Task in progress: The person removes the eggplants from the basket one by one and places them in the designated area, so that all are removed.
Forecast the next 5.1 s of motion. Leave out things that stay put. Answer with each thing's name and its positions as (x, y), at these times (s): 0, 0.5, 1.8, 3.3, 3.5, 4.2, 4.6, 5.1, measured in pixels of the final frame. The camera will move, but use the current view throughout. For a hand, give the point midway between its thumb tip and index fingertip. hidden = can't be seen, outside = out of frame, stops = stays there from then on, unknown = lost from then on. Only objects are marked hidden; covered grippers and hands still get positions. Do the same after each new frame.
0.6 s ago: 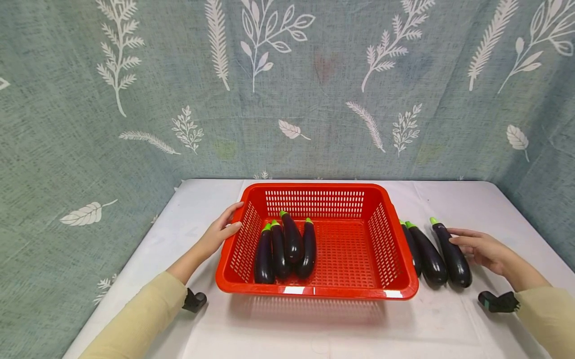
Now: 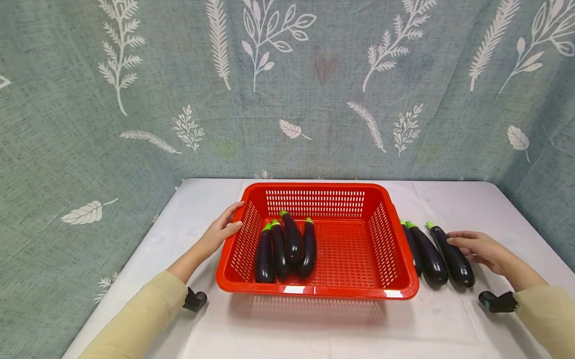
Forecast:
dark purple eggplant with green stem: (308, 249) (308, 249) (308, 249) (308, 250) (309, 249) (317, 245) (330, 237) (342, 227)
right hand: (437, 238) (438, 214) (351, 187) (298, 225) (296, 231) (304, 226) (315, 216) (327, 205)

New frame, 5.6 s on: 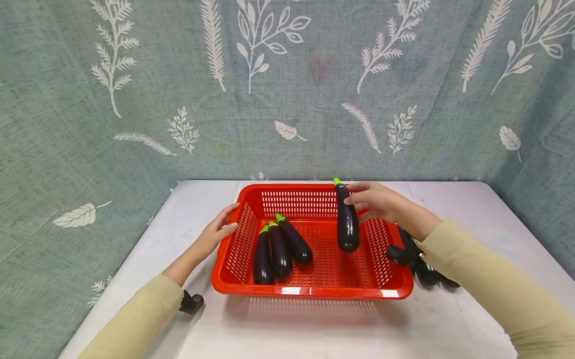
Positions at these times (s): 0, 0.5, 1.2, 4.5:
dark purple eggplant with green stem: (347, 217) (369, 200) (415, 195) hidden
right hand: (334, 195) (358, 177) (405, 171) unknown

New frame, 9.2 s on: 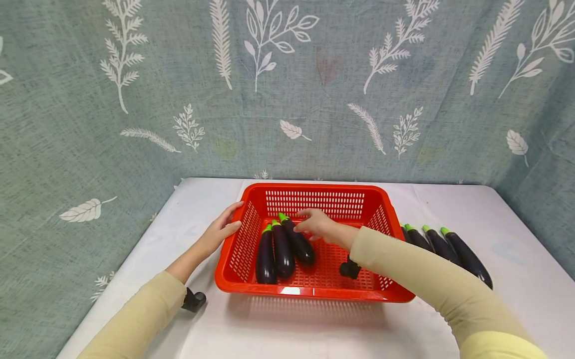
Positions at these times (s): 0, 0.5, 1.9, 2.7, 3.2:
dark purple eggplant with green stem: (298, 241) (297, 240) (310, 220) (339, 204) (360, 202)
right hand: (284, 222) (281, 234) (296, 211) (326, 194) (347, 192)

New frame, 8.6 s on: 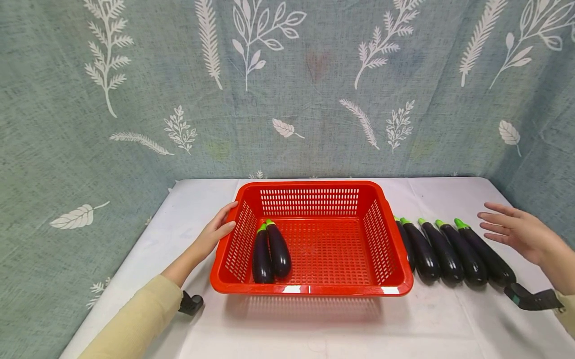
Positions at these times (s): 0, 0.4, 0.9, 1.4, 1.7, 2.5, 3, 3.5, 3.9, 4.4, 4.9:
dark purple eggplant with green stem: (279, 250) (279, 250) (279, 250) (279, 250) (279, 250) (279, 250) (279, 250) (278, 250) (279, 251) (287, 233) (298, 219)

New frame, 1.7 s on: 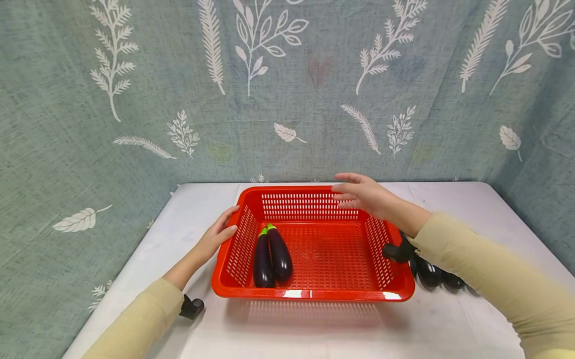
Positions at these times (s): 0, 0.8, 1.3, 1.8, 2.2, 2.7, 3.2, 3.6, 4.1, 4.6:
dark purple eggplant with green stem: (280, 254) (280, 254) (280, 254) (279, 254) (280, 255) (289, 237) (300, 223) (316, 216) (350, 205) (378, 200)
right hand: (324, 182) (283, 214) (271, 230) (265, 241) (266, 241) (275, 224) (287, 210) (303, 202) (337, 192) (366, 186)

